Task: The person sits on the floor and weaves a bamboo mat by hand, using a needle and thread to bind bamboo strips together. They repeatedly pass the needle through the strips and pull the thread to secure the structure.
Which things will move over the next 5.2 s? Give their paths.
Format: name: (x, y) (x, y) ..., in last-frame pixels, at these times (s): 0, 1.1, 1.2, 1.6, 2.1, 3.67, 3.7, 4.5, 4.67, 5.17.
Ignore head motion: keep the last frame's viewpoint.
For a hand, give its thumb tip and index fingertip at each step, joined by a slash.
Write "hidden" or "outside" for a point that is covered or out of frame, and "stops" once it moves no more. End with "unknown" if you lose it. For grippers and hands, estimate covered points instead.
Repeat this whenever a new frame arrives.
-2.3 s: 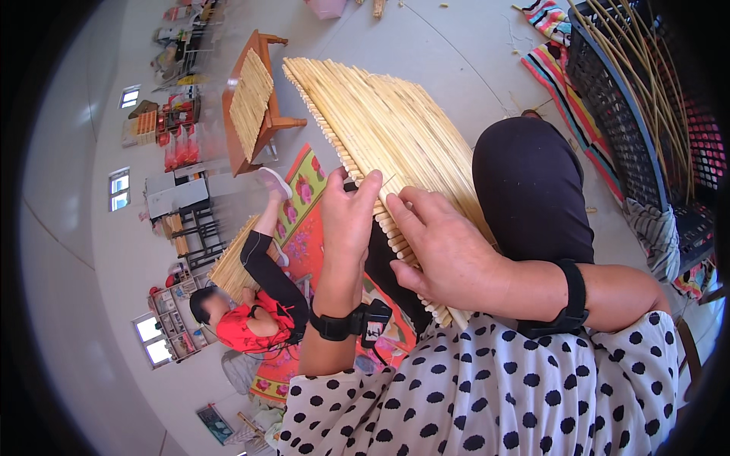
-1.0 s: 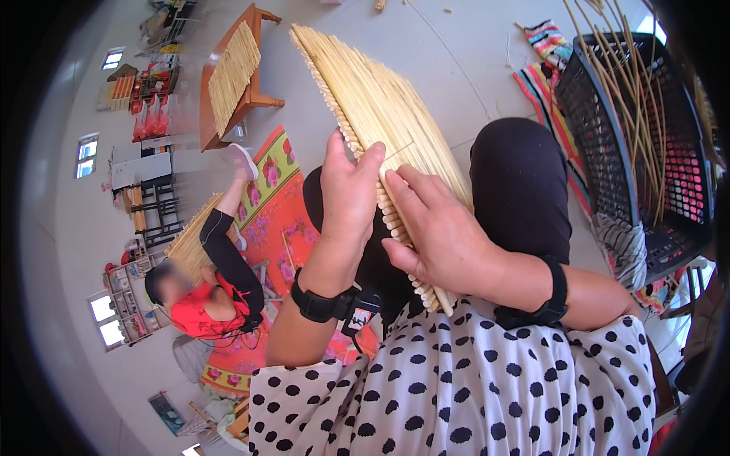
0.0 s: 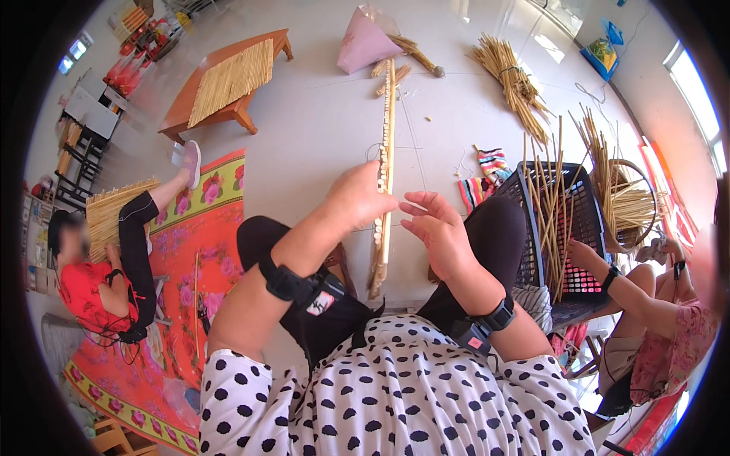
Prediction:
woven bamboo mat: (387, 165) (330, 160) (333, 169) (333, 206) (296, 197) (335, 161) (339, 160) (350, 162) (353, 161) (337, 150)
needle with white thread: hidden hidden hidden (365, 214) (328, 260) (317, 198) (319, 189) (363, 213) (360, 220) (290, 210)
left hand: (392, 201)/(384, 182) (310, 139)/(321, 132) (313, 136)/(323, 130) (324, 163)/(321, 153) (336, 242)/(327, 252) (303, 198)/(310, 193) (309, 200)/(314, 196) (367, 223)/(364, 209) (358, 230)/(359, 229) (293, 209)/(301, 226)
right hand: (415, 218)/(408, 195) (365, 163)/(365, 144) (366, 162)/(369, 145) (377, 202)/(385, 182) (348, 241)/(351, 220) (376, 211)/(390, 186) (378, 210)/(392, 187) (372, 212)/(388, 191) (367, 217)/(383, 195) (347, 237)/(359, 199)

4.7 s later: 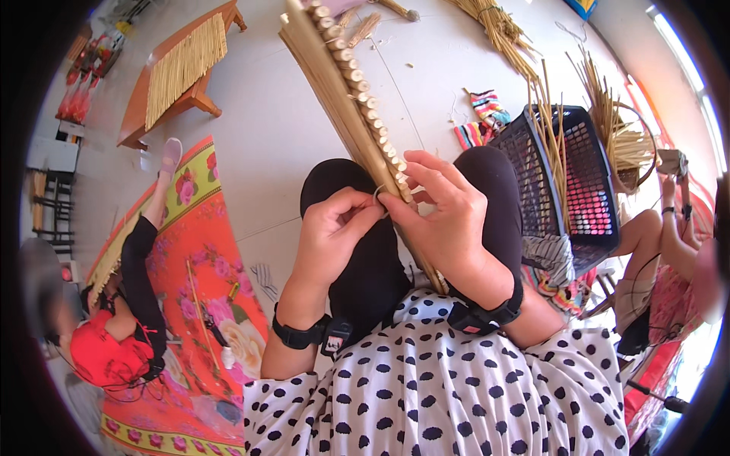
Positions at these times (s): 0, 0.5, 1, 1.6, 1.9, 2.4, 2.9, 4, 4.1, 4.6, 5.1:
woven bamboo mat: (359, 125) (338, 115) (342, 123) (371, 121) (388, 107) (400, 102) (406, 99) (404, 94) stops
needle with white thread: (376, 196) (292, 208) (274, 215) (295, 201) (325, 194) (383, 176) (387, 171) (408, 175) (408, 174) (408, 176) (401, 171)
left hand: (377, 210)/(377, 208) (297, 206)/(311, 224) (292, 224)/(309, 203) (279, 222)/(288, 194) (309, 223)/(323, 201) (364, 183)/(358, 180) (369, 185)/(365, 178) (387, 206)/(382, 189) (387, 205)/(382, 190) (387, 206)/(381, 192) (382, 215)/(372, 198)
right hand: (388, 194)/(405, 164) (369, 223)/(379, 175) (377, 238)/(384, 182) (391, 206)/(399, 165) (414, 192)/(427, 159) (424, 194)/(449, 174) (425, 186)/(445, 177) (429, 185)/(436, 166) stops

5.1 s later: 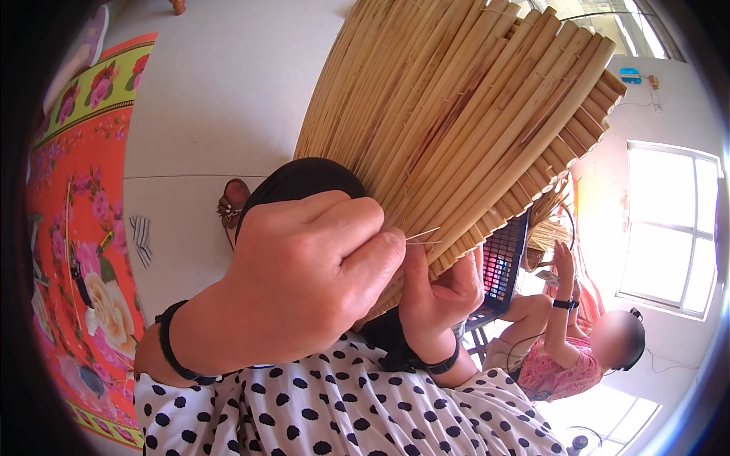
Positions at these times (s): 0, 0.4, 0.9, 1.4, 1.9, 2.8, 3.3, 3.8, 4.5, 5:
woven bamboo mat: (443, 120) (443, 121) (443, 122) (447, 123) (443, 123) (451, 133) (443, 126) (444, 128) (447, 122) (447, 121)
needle with white thread: (421, 234) (422, 238) (421, 240) (424, 234) (435, 233) (418, 184) (430, 236) stops
left hand: (368, 272)/(369, 251) (364, 261)/(394, 240) (368, 269)/(381, 250) (377, 256)/(378, 246) (383, 244)/(397, 233) (356, 203)/(365, 193) (372, 253)/(394, 239) (375, 253)/(393, 240) (386, 243)/(390, 236) (387, 251)/(380, 245)

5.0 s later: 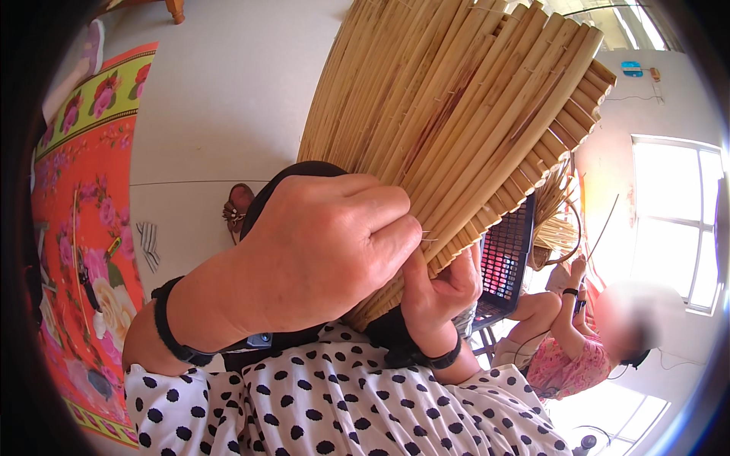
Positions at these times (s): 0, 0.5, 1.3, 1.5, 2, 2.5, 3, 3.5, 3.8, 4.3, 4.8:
woven bamboo mat: (443, 120) (420, 129) (382, 110) (385, 106) (392, 104) (392, 107) (385, 100) (409, 127) (408, 136) (430, 134) (439, 132)
needle with white thread: (425, 233) (387, 226) hidden hidden hidden hidden (359, 230) (317, 241) (343, 234) (408, 234) (413, 233)
left hand: (385, 250)/(376, 244) (348, 226)/(353, 222) (274, 244)/(275, 234) (268, 247)/(266, 240) (283, 246)/(279, 239) (302, 237)/(320, 217) (341, 243)/(358, 220) (258, 248)/(254, 247) (294, 237)/(303, 226) (346, 252)/(367, 227) (359, 254)/(369, 231)
right hand: (404, 241)/(428, 222) (389, 239)/(420, 206) (345, 276)/(396, 206) (344, 282)/(401, 206) (346, 285)/(403, 207) (352, 271)/(403, 207) (362, 248)/(410, 201) (378, 240)/(415, 203) (381, 240)/(418, 203) (399, 241)/(424, 234) (401, 244)/(424, 225)

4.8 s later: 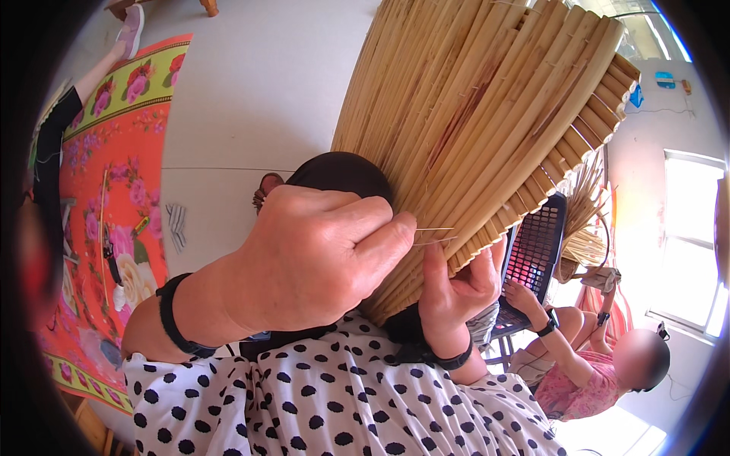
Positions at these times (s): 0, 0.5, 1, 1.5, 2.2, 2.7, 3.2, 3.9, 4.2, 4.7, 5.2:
woven bamboo mat: (468, 131) (469, 131) (470, 131) (469, 130) (442, 129) (417, 93) (424, 101) (425, 97) (420, 96) (428, 104) (438, 108)
needle with white thread: (433, 229) (434, 230) (443, 227) (450, 228) (403, 221) (337, 222) hidden hidden hidden hidden hidden
left hand: (378, 246)/(389, 224) (384, 248)/(388, 228) (391, 240)/(405, 224) (396, 248)/(400, 237) (363, 223)/(370, 220) (313, 219)/(337, 211) (299, 220)/(305, 211) (301, 221)/(299, 209) (317, 224)/(314, 212) (312, 213)/(313, 184) (311, 216)/(323, 190)
right hand: (424, 241)/(448, 224) (423, 243)/(447, 226) (425, 241)/(449, 224) (427, 243)/(449, 223) (399, 237)/(437, 198) (376, 250)/(420, 196) (374, 264)/(424, 199) (368, 264)/(429, 196) (364, 265)/(424, 197) (361, 267)/(421, 198) (369, 273)/(432, 197)

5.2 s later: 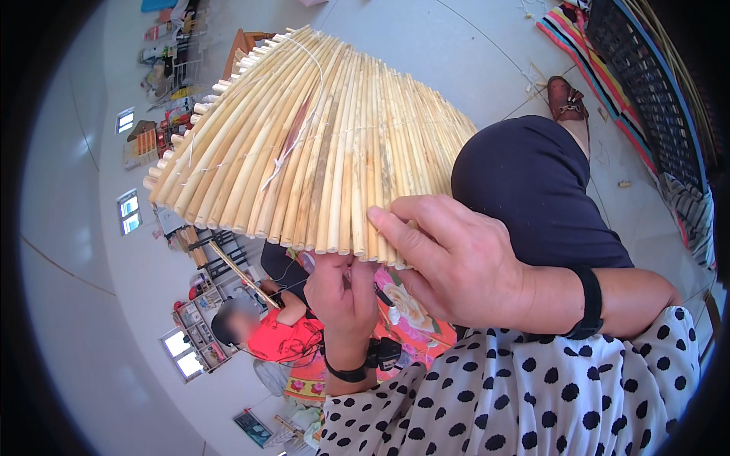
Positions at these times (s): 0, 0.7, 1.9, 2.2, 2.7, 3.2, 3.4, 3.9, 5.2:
woven bamboo mat: (331, 142) (325, 147) (324, 149) (341, 185) (355, 196) (306, 37) (381, 45) (404, 91) (451, 157)
left hand: (354, 255)/(350, 238) (357, 249)/(323, 227) (340, 244)/(284, 222) (274, 253)/(259, 217) (289, 227)/(277, 230) (345, 180)/(337, 197) (384, 175)/(375, 186) (433, 200)/(423, 195) (552, 303)/(555, 273)
right hand: (411, 271)/(375, 210) (410, 261)/(373, 210) (408, 252)/(366, 212) (420, 244)/(371, 224) (443, 288)/(432, 280) (358, 214)/(357, 150) (376, 218)/(378, 156) (400, 219)/(434, 173) (512, 129)/(551, 142)

